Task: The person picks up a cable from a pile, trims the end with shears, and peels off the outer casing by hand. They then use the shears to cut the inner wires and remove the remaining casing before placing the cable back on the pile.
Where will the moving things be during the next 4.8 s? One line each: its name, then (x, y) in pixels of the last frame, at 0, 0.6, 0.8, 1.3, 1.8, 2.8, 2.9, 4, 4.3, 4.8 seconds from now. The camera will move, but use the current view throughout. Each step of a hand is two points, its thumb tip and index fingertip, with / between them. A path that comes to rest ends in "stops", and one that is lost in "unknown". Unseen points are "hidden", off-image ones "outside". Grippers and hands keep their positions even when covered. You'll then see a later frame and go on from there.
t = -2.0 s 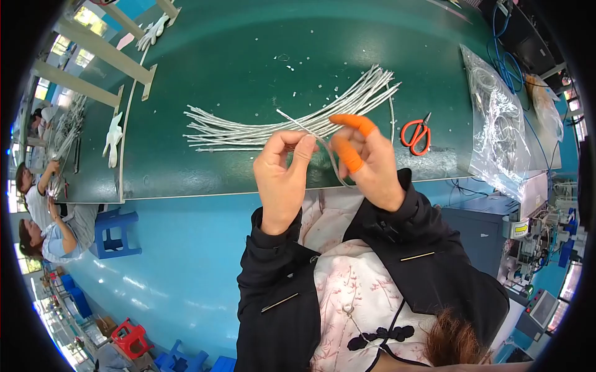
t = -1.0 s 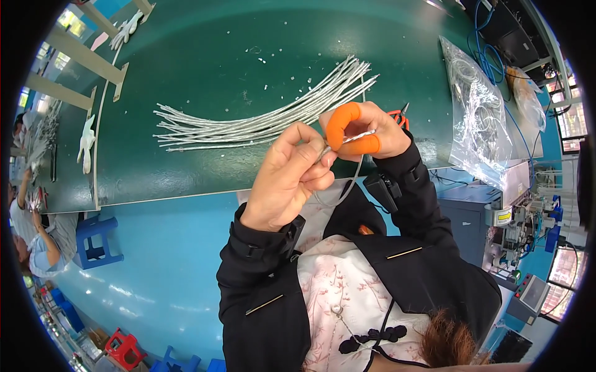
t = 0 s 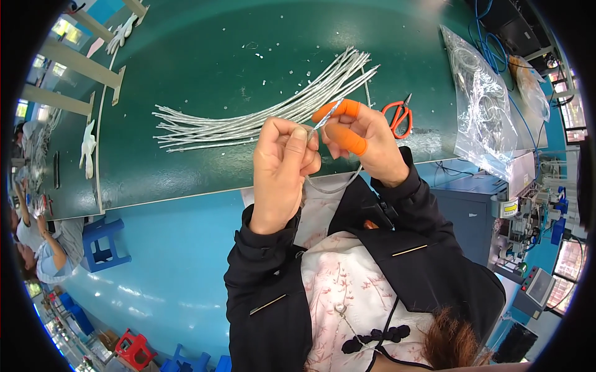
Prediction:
single silver braided cable: (345, 185) (354, 178) (360, 177) (356, 183) (337, 180) (333, 176) (332, 179) (368, 114) stops
orange-handled shears: (400, 114) (400, 114) (400, 114) (413, 120) (374, 139) (344, 148) (341, 151) (326, 152) stops
left hand: (302, 131)/(304, 133) (291, 134)/(291, 137) (293, 131)/(294, 134) (289, 134)/(292, 137) (298, 130)/(301, 128) (269, 125)/(272, 127) (269, 127)/(272, 127) (285, 137)/(286, 137) stops
right hand: (326, 131)/(320, 119) (399, 98)/(400, 91) (411, 108)/(416, 102) (413, 123)/(419, 115) (387, 131)/(377, 114) (366, 135)/(345, 132) (364, 137)/(341, 133) (325, 167)/(318, 152) (323, 165)/(316, 151) (319, 168)/(313, 147)

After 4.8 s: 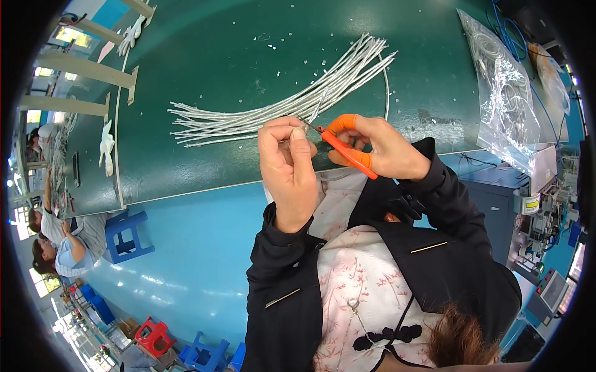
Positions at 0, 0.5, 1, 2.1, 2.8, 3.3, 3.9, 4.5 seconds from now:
single silver braided cable: (387, 104) (360, 181) (358, 175) (356, 180) (348, 186) (354, 193) (397, 134) (357, 174)
orange-handled shears: (339, 145) (339, 138) (343, 106) (347, 104) (327, 125) (313, 150) (316, 142) (335, 114)
small silver foil casing strip: hidden hidden hidden hidden hidden (271, 160) (271, 143) (245, 89)
left hand: (300, 133)/(297, 133) (297, 129)/(298, 133) (299, 135)/(296, 134) (310, 138)/(310, 141) (286, 144)/(285, 138) (289, 177)/(294, 162) (291, 151)/(284, 150) (251, 97)/(242, 88)
right hand: (336, 161)/(330, 138) (338, 150)/(332, 125) (327, 127)/(326, 114) (326, 129)/(319, 117) (310, 146)/(305, 140) (309, 178)/(304, 175) (306, 158)/(308, 140) (311, 131)/(312, 125)

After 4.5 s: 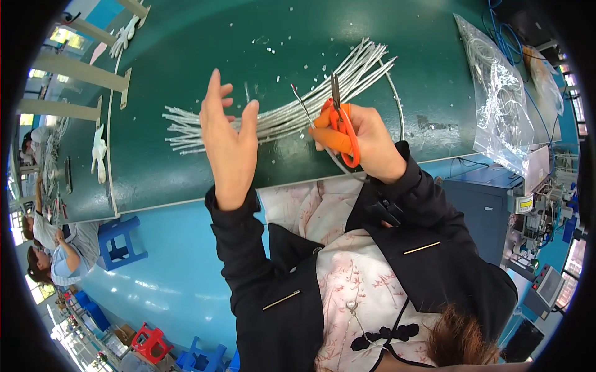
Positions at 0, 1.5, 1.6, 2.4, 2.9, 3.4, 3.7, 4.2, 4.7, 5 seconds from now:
single silver braided cable: (361, 179) (407, 140) (407, 140) (407, 137) (407, 137) (402, 140) (404, 137) (406, 140) (407, 144) (405, 148)
orange-handled shears: (340, 119) (332, 155) (332, 157) (346, 135) (339, 133) (348, 122) (354, 111) (351, 133) (336, 147) (324, 163)
small silver foil casing strip: (247, 92) (259, 65) stops
left hand: (254, 100)/(245, 91) (299, 149)/(296, 139) (298, 150)/(294, 140) (300, 145)/(297, 134) (310, 152)/(309, 146) (312, 142)/(311, 141) (312, 150)/(313, 149) (296, 139)/(296, 128) (304, 147)/(303, 143) (302, 148)/(299, 143)
right hand: (316, 136)/(316, 130) (329, 154)/(328, 142) (329, 154)/(329, 143) (325, 152)/(328, 145) (325, 155)/(323, 152) (328, 129)/(327, 128) (333, 118)/(333, 119) (328, 146)/(330, 140) (323, 148)/(329, 133) (325, 147)/(328, 140)

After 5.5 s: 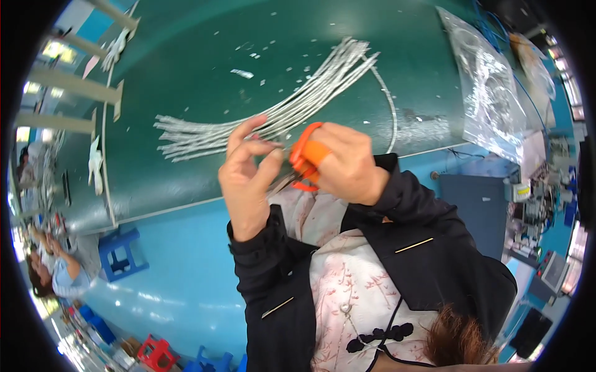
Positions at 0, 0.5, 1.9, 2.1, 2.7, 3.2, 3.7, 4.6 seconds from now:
single silver braided cable: (392, 144) (394, 141) (286, 155) (252, 147) (260, 158) (263, 178) (266, 169) (287, 159)
orange-handled shears: (301, 167) (298, 170) (353, 124) (344, 104) (349, 121) (359, 138) (348, 129) (353, 117)
left hand: (279, 156)/(280, 151) (273, 149)/(277, 146) (213, 177)/(223, 164) (175, 182)/(184, 167) (188, 181)/(195, 179) (179, 194)/(187, 196) (190, 188)/(196, 195) (244, 158)/(239, 157)
right hand: (305, 157)/(308, 150) (306, 163)/(305, 153) (351, 130)/(348, 113) (346, 108)/(344, 90) (360, 119)/(353, 111) (364, 135)/(357, 126) (356, 128)/(349, 116) (354, 121)/(353, 104)

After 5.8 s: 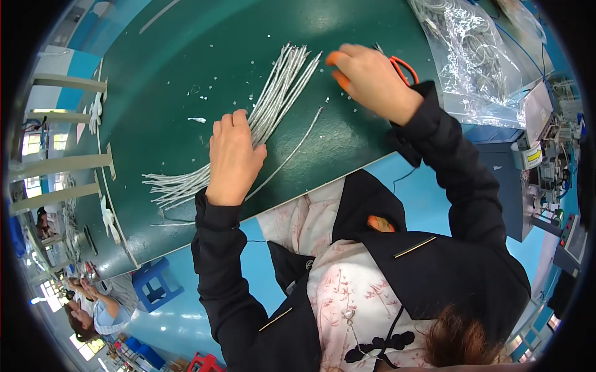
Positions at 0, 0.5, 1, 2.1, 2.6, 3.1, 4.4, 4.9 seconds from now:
single silver braided cable: (275, 173) (275, 173) (275, 173) hidden hidden (392, 107) hidden outside
bundle of silver braided cables: (253, 132) (244, 142) (246, 139) hidden (213, 305) (225, 293) (224, 271) (206, 267)
right hand: (341, 72)/(335, 59) (299, 76)/(281, 72) (291, 66)/(279, 59) (205, 99)/(200, 83) unknown

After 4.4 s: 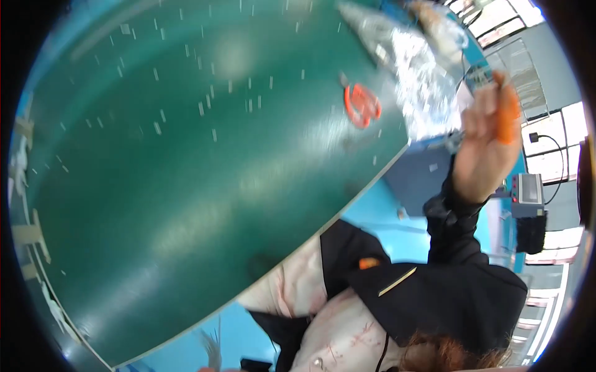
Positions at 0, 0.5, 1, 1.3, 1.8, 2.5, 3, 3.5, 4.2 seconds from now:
single silver braided cable: hidden outside hidden (515, 22) outside (180, 287) (189, 266) (198, 266) (208, 266)
bundle of silver braided cables: (212, 352) (207, 363) (175, 210) (197, 197) (199, 214) stops
right hand: (508, 99)/(492, 71) (497, 104)/(490, 85) (536, 104)/(530, 79) (523, 91)/(513, 61) (420, 72)/(369, 35) (283, 235)/(260, 238) (284, 224)/(259, 221) (293, 236)/(287, 223) (304, 227)/(295, 216)

